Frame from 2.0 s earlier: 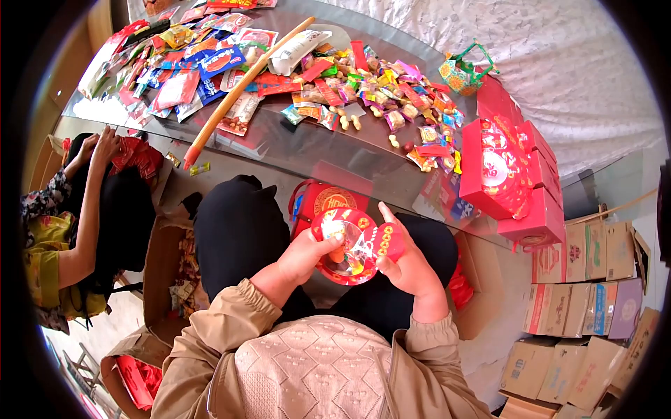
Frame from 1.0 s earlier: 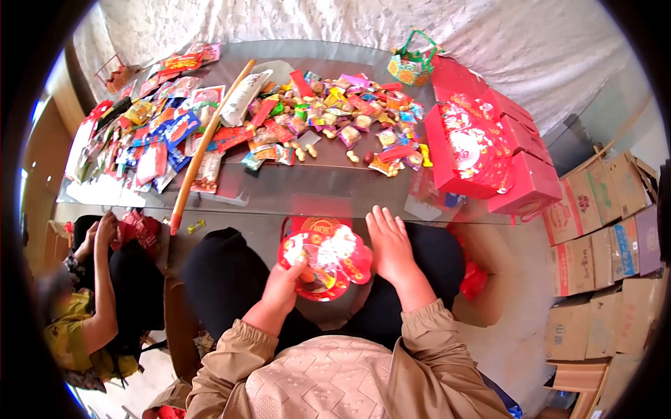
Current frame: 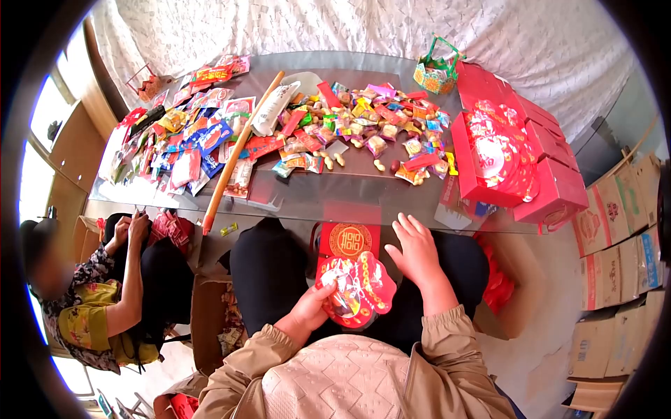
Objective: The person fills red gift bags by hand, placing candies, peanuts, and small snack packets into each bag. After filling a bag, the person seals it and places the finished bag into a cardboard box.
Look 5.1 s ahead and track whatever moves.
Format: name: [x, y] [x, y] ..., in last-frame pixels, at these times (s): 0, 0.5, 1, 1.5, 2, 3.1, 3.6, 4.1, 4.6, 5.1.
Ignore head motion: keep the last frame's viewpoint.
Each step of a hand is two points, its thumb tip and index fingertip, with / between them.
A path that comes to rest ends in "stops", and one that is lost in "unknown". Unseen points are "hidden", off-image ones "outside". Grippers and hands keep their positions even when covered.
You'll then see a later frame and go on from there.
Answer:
red round gift bag with clear window: [354, 290] [296, 231] [319, 234] [334, 222] [333, 214] [331, 202] [329, 202] stops
left hand: [333, 281]/[343, 279] [270, 227]/[293, 216] [292, 224]/[307, 217] [309, 212]/[322, 208] [308, 210]/[315, 205] [314, 203]/[322, 206] [314, 206]/[321, 207] [311, 207]/[316, 208] stops
right hand: [390, 248]/[397, 222] [380, 244]/[392, 226] [375, 200]/[384, 205] [414, 161]/[411, 156] [405, 169]/[407, 164] [360, 187]/[353, 193] [354, 187]/[351, 192] [355, 187]/[354, 197] [351, 192]/[344, 193] [349, 192]/[348, 199]

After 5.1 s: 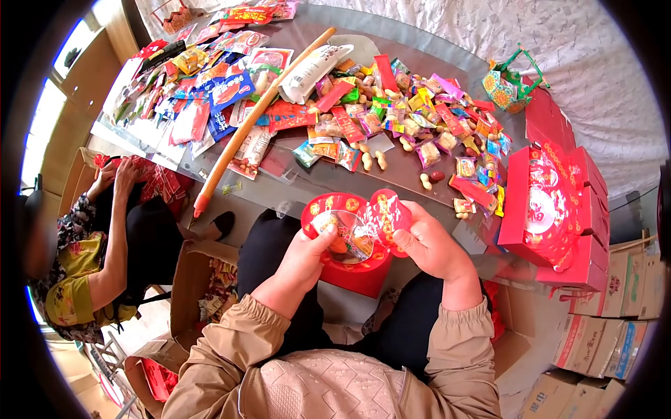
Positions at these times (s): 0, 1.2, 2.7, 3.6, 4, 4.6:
red round gift bag with clear window: [352, 228] [361, 239] [344, 240] [374, 242] [371, 241] [363, 242]
left hand: [332, 223]/[338, 227] [340, 234]/[345, 232] [315, 236]/[326, 237] [349, 236]/[351, 242] [352, 233]/[356, 234] [348, 235]/[354, 236]
right hand: [392, 233]/[384, 232] [398, 221]/[395, 211] [369, 240]/[369, 216] [440, 239]/[432, 236] [436, 241]/[422, 235] [419, 243]/[407, 244]

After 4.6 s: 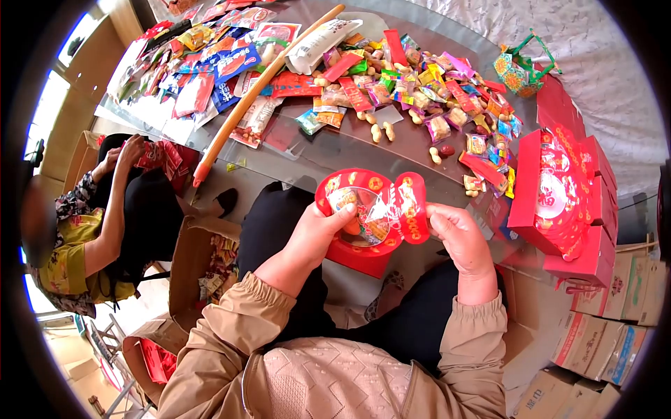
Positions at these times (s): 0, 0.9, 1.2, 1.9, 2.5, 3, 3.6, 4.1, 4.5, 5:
red round gift bag with clear window: [368, 212] [374, 217] [378, 217] [377, 225] [376, 219] [374, 227] stops
left hand: [353, 204]/[358, 206] [369, 218]/[369, 211] [368, 218]/[368, 209] [360, 213]/[365, 203] [362, 213]/[364, 209] [363, 221]/[365, 209] [363, 214]/[366, 207] [365, 217]/[369, 207] [363, 215]/[366, 202] [360, 211]/[366, 201]
right hand: [428, 215]/[415, 217] [413, 231]/[414, 233] [416, 228]/[408, 217] [409, 240]/[413, 236] [406, 230]/[413, 232] [402, 245]/[423, 250] [403, 246]/[424, 247] [396, 249]/[418, 254] [400, 242]/[420, 252] [454, 197]/[455, 199]

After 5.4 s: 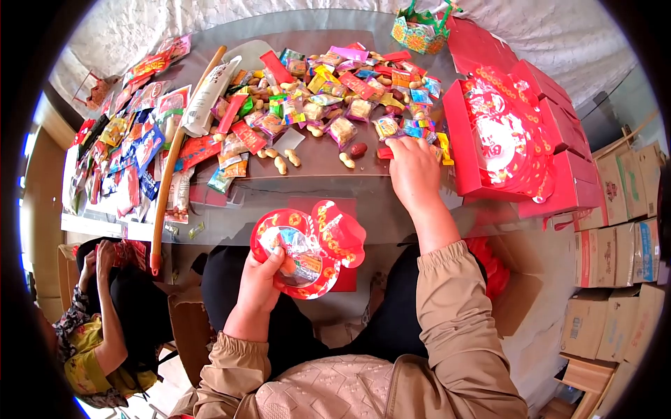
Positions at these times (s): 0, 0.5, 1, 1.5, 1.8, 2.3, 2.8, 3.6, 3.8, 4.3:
red round gift bag with clear window: [305, 249] [302, 246] [300, 243] [292, 243] [288, 243] [289, 241] [288, 244] [295, 242] [294, 241] [284, 241]
long red snack packet: [403, 152] [374, 177] [347, 203] hidden hidden hidden hidden hidden hidden hidden
left hand: [280, 246]/[284, 234] [277, 245]/[280, 231] [276, 244]/[279, 228] [270, 243]/[274, 234] [270, 245]/[274, 235] [277, 246]/[274, 234] [283, 252]/[275, 233] [283, 250]/[276, 231] [280, 249]/[273, 231] [270, 249]/[264, 232]
right hand: [396, 157]/[392, 143] [373, 171]/[382, 139] [345, 199]/[346, 187] [340, 207]/[335, 210] [335, 212]/[322, 216] [333, 216]/[324, 212] [323, 227]/[312, 227] [347, 191]/[336, 188] [346, 190]/[336, 183] [342, 214]/[336, 202]

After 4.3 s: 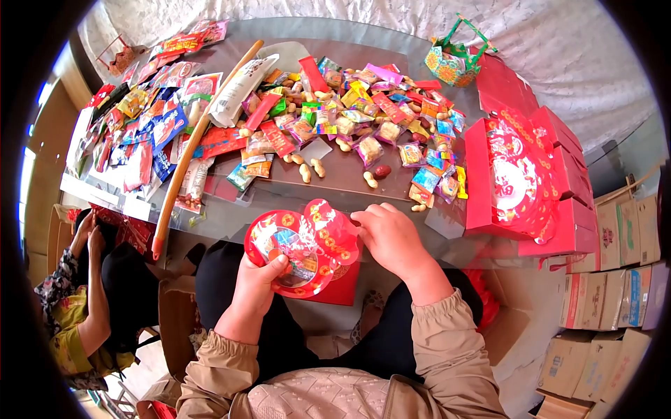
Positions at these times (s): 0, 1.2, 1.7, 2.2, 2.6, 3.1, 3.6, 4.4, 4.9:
red round gift bag with clear window: [301, 249] [267, 258] [263, 253] [272, 252] [286, 248] [306, 242] [317, 251] [310, 254] [311, 257]
long red snack packet: [261, 111] [261, 111] [263, 102] [351, 164] [402, 208] [389, 217] [380, 230] hidden hidden
left hand: [286, 254]/[281, 236] [253, 266]/[255, 246] [248, 261]/[250, 242] [257, 262]/[255, 239] [270, 257]/[265, 237] [291, 249]/[286, 233] [304, 257]/[301, 241] stops
right hand: [361, 231]/[357, 218] [266, 199]/[256, 184] [250, 139]/[250, 124] [334, 153]/[344, 127] [393, 203]/[397, 178] [401, 223]/[402, 208] [379, 229]/[381, 220] [364, 223]/[365, 222] [358, 244]/[355, 240]

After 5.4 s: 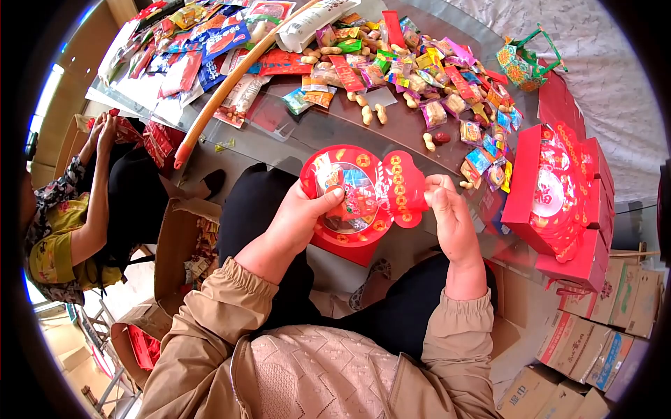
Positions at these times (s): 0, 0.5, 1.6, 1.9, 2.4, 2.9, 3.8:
red round gift bag with clear window: [359, 195] [355, 193] [356, 197] [357, 196] [358, 194] [387, 207] [497, 287]
left hand: [339, 191]/[342, 181] [341, 188]/[343, 174] [348, 195]/[347, 177] [347, 194]/[345, 177] [347, 195]/[345, 174] [341, 197]/[357, 181] [390, 187]/[388, 185]
right hand: [429, 190]/[420, 206] [402, 196]/[405, 211] [390, 203]/[386, 198] [395, 200]/[385, 201] [390, 202]/[400, 183] [418, 213]/[423, 195] [501, 293]/[503, 291]

